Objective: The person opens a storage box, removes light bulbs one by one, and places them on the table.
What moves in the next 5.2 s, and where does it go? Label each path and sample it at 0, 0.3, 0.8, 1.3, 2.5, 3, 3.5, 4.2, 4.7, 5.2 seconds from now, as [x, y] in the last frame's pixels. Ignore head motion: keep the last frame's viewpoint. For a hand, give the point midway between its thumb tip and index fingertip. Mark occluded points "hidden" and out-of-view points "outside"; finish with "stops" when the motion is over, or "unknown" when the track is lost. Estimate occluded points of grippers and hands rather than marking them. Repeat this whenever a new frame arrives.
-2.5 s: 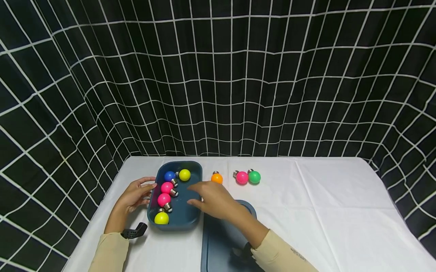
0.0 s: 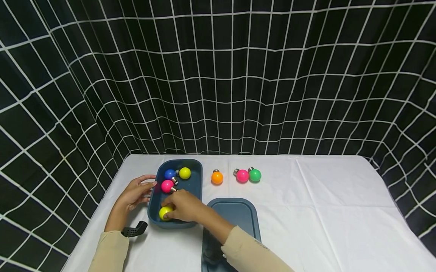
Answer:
yellow light bulb: [166, 214] [169, 214] [176, 212] [184, 211] [212, 187] [226, 176] [244, 165] [261, 162] [264, 169] [262, 173]
right hand: [177, 206] [181, 205] [187, 204] [194, 204] [222, 182] [236, 172] [252, 162] [267, 159] [270, 164] [268, 168]

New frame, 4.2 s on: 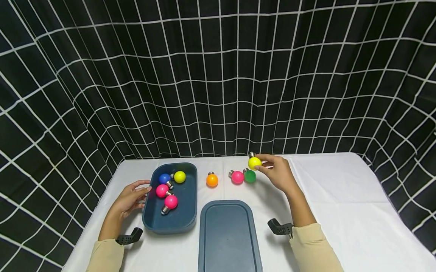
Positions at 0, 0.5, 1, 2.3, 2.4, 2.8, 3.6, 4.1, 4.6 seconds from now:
yellow light bulb: [254, 162] [258, 169] [256, 173] [252, 176] stops
right hand: [261, 159] [265, 164] [263, 168] [262, 166] [262, 164] [257, 162] [227, 172] [202, 182] [185, 192]

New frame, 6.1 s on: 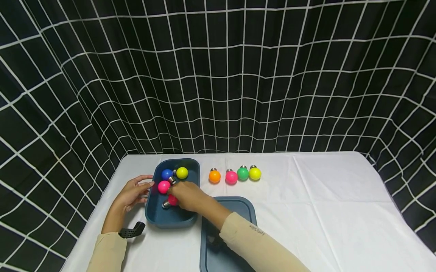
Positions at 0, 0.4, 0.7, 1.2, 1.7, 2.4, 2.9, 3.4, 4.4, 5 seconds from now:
pink light bulb: [172, 200] [173, 200] [176, 200] [184, 198] [195, 196] [216, 180] [230, 172] [243, 166] [268, 167] [267, 173]
right hand: [187, 193] [186, 195] [188, 194] [194, 193] [205, 190] [225, 176] [239, 168] [250, 162] [273, 162] [273, 166]

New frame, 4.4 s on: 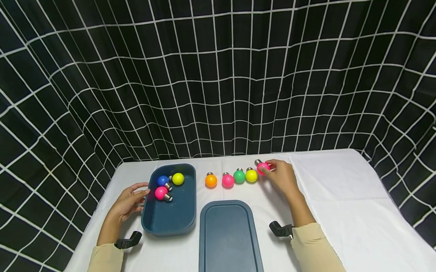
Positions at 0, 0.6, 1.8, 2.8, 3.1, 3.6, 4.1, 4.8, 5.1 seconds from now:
right hand: [269, 163] [269, 167] [274, 160] [247, 163] [235, 169] [212, 179] [188, 187] [175, 188] [176, 186]

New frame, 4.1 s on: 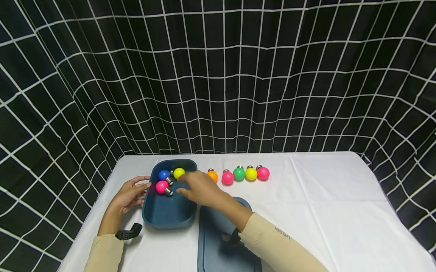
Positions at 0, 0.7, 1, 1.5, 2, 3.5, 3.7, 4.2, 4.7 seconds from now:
pink light bulb: [162, 187] [161, 187] [161, 187] [160, 189] [160, 195] [180, 184] [186, 182] [207, 181] [226, 178]
right hand: [190, 182] [177, 183] [177, 182] [176, 185] [176, 189] [193, 181] [199, 178] [219, 177] [235, 174]

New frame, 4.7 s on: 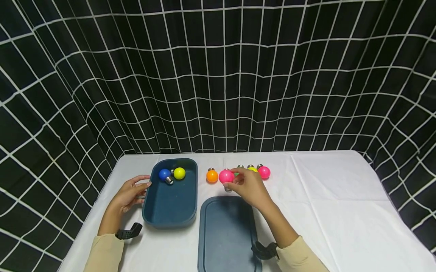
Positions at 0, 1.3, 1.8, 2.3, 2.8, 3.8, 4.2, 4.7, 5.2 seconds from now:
pink light bulb: [226, 178] [249, 184] stops
right hand: [235, 174] [258, 180] [258, 180] [261, 175] [249, 171] [202, 166] [192, 169] [189, 168] [190, 172]

